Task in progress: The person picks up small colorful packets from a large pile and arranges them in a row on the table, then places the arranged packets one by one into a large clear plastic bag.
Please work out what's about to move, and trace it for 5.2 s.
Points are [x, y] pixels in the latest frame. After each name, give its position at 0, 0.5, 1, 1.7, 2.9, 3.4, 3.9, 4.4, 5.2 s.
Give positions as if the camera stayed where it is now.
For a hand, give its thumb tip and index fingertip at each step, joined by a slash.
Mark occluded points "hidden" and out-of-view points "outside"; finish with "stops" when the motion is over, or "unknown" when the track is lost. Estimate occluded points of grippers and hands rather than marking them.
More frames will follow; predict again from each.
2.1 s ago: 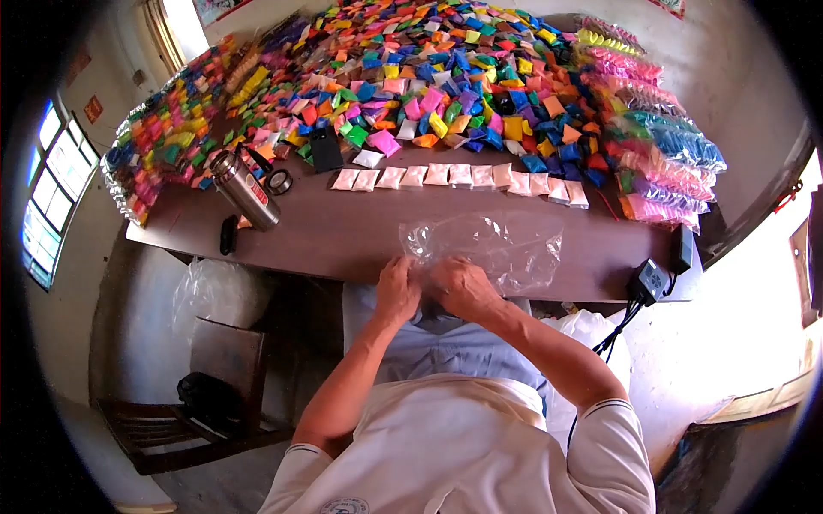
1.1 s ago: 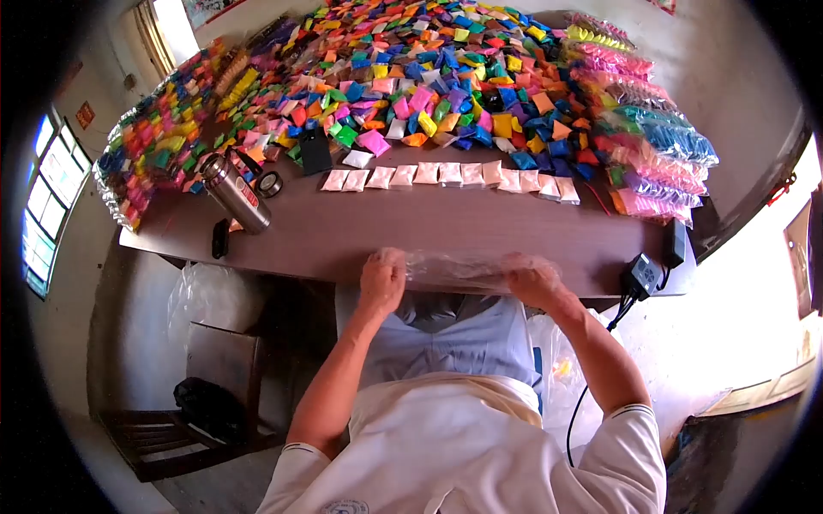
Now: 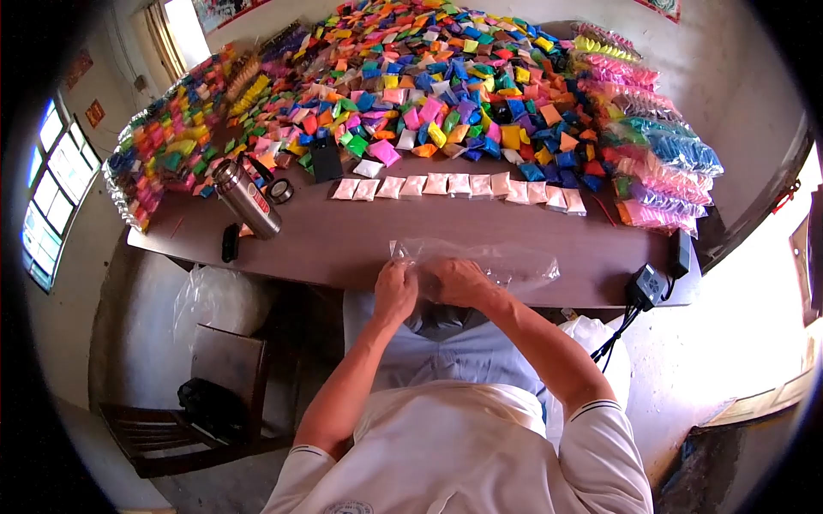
clear plastic bag: [473, 263] [473, 269] [474, 260] [471, 261] [470, 278] [470, 273] [469, 273] [473, 266] [459, 254]
pale pink packet: [574, 202] [574, 202] [574, 202] [574, 202] [579, 191] [555, 188] [598, 208] [447, 277] [426, 281]
pale pink packet: [556, 198] [556, 198] [556, 198] [556, 198] [556, 198] [552, 189] [589, 214] [445, 285] [428, 286]
left hand: [409, 268]/[410, 263] [409, 270]/[411, 265] [412, 265]/[412, 269] [408, 265]/[407, 266] [403, 273]/[399, 271] [404, 272]/[401, 271] [404, 270]/[400, 276] stops
right hand: [430, 288]/[428, 273] [508, 279]/[509, 276] [430, 283]/[426, 274] [475, 279]/[470, 276] [587, 196]/[584, 184] [560, 201]/[556, 180] [613, 206]/[599, 198] [468, 281]/[469, 270] [450, 282]/[447, 265]

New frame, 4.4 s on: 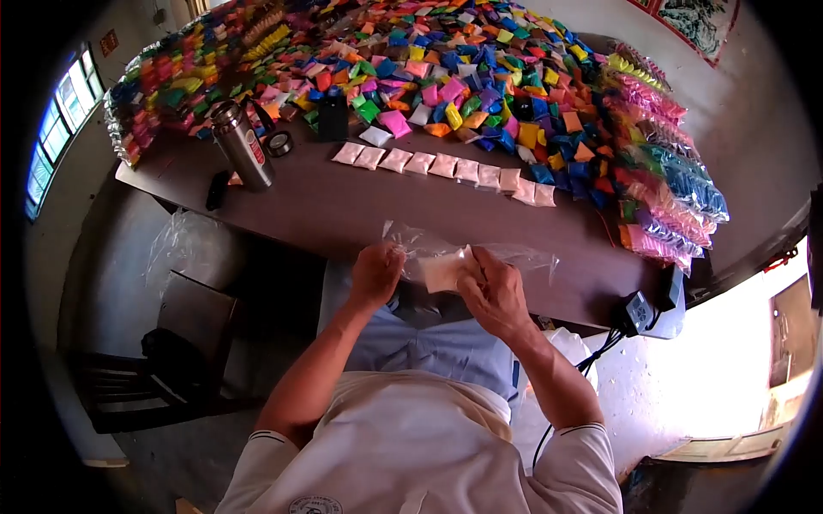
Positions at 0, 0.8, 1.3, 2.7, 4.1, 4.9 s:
clear plastic bag: [471, 258] [461, 244] [460, 240] [462, 252] [457, 243] [460, 240]
pale pink packet: [446, 267] [423, 266] [416, 262] [406, 258] stops
pale pink packet: [441, 275] [422, 272] [417, 267] [411, 261] stops
left hand: [403, 253]/[394, 260] [399, 248]/[396, 259] [396, 246]/[394, 262] [396, 240]/[399, 251] [398, 229]/[401, 249] [401, 231]/[398, 246]
right hand: [468, 275]/[470, 264] [447, 272]/[447, 254] [436, 267]/[435, 247] [412, 263]/[425, 259] [404, 270]/[407, 249] [408, 259]/[414, 251]

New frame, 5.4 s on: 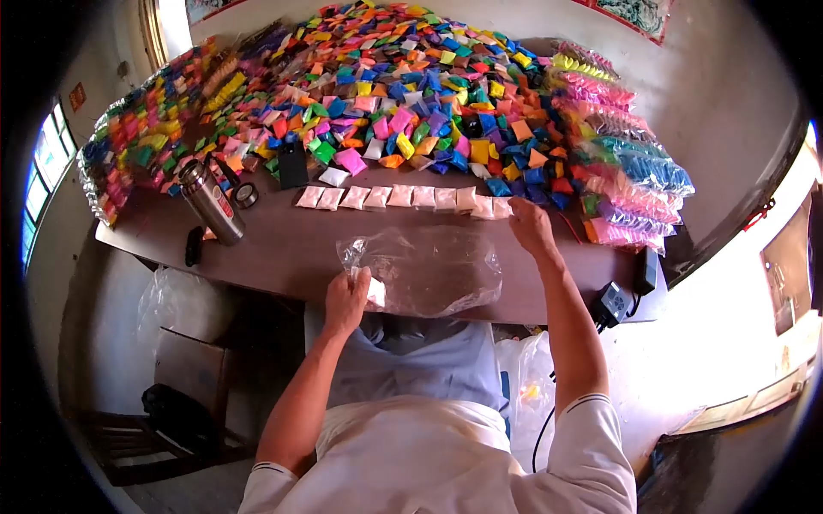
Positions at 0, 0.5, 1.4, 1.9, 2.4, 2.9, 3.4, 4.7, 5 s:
pale pink packet: [503, 207] [509, 206] [486, 200] [433, 287] [388, 289] [387, 290] [390, 292] stops
pale pink packet: [482, 207] [482, 207] [467, 200] [427, 298] [376, 293] [376, 292] [375, 291] [383, 291] [381, 283]
right hand: [514, 214]/[512, 200] [515, 215]/[509, 199] [502, 206]/[503, 199] [455, 294]/[457, 274] [390, 303]/[408, 285] [399, 299]/[407, 286] [392, 306]/[401, 290] [472, 204]/[472, 185] [470, 209]/[468, 187]

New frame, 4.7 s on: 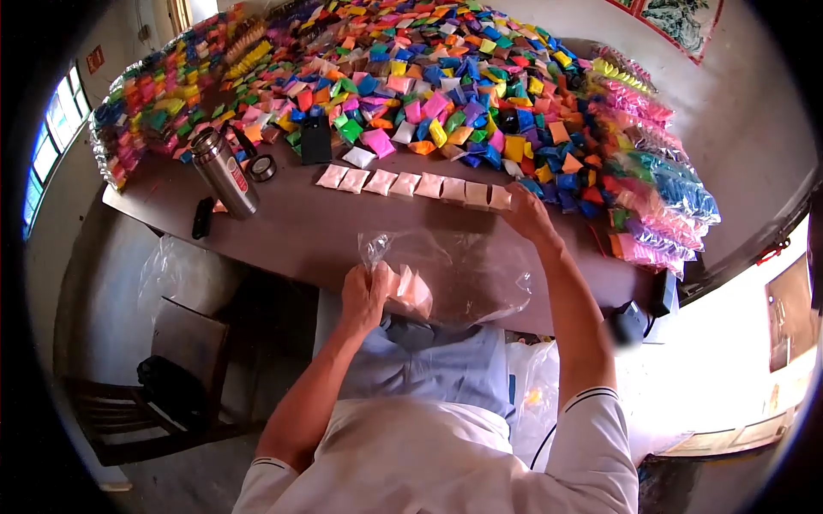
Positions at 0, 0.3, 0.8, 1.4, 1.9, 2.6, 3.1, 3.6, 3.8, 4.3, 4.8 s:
clear plastic bag: [447, 275] [445, 270] [445, 263] [433, 242] [430, 238] [426, 231] [426, 233] [430, 240] stops
pale pink packet: [387, 281] [386, 276] [390, 266] [378, 244] stops
pale pink packet: [396, 285] [396, 280] [399, 270] [387, 248] stops
pale pink packet: [419, 297] [419, 291] [419, 281] [410, 258] [409, 251] stops
pale pink packet: [406, 289] [407, 283] [408, 274] [398, 251] stops
pale pink packet: [500, 198] [498, 195] [476, 186] [486, 183] [451, 194] [412, 222] [416, 225] stops
pale pink packet: [476, 194] [476, 194] [466, 174] [475, 171] [443, 216] [400, 217] [405, 224] stops
pale pink packet: [453, 190] [453, 190] [453, 190] [453, 190] [453, 190] [453, 190] [453, 190] [453, 190] [451, 187] [433, 174] [498, 149]
pale pink packet: [430, 186] [430, 186] [430, 186] [430, 186] [430, 186] [430, 186] [430, 186] [430, 186] [430, 186] [425, 182] [491, 161]
left hand: [383, 263]/[379, 285] [383, 261]/[381, 280] [382, 249]/[383, 261] [372, 232]/[372, 241] stops
right hand: [505, 204]/[507, 184] [501, 209]/[501, 185] [479, 205]/[475, 176] [496, 202]/[488, 177] [473, 253]/[461, 223] [428, 266]/[430, 232] [437, 264]/[438, 243] [465, 176]/[464, 162] [455, 200]/[453, 174] [433, 192]/[436, 166] [483, 165]/[493, 154]

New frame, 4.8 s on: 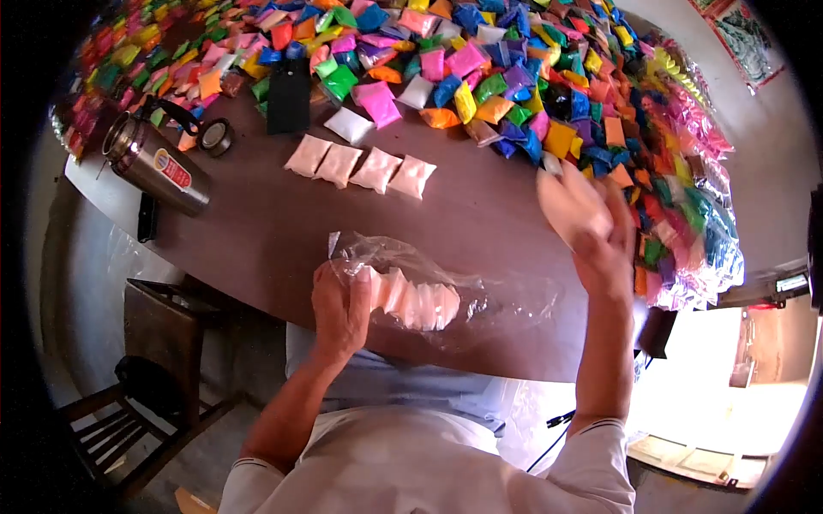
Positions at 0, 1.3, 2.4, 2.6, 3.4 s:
pale pink packet: [583, 202] [478, 307] [476, 311] stops
pale pink packet: [564, 212] [463, 308] stops
pale pink packet: [411, 177] [411, 177] [411, 177] [408, 174] [380, 170]
right hand: [557, 225]/[566, 197] [473, 314]/[491, 289] [444, 183]/[452, 169] [407, 191]/[420, 165] [384, 184]/[387, 156]

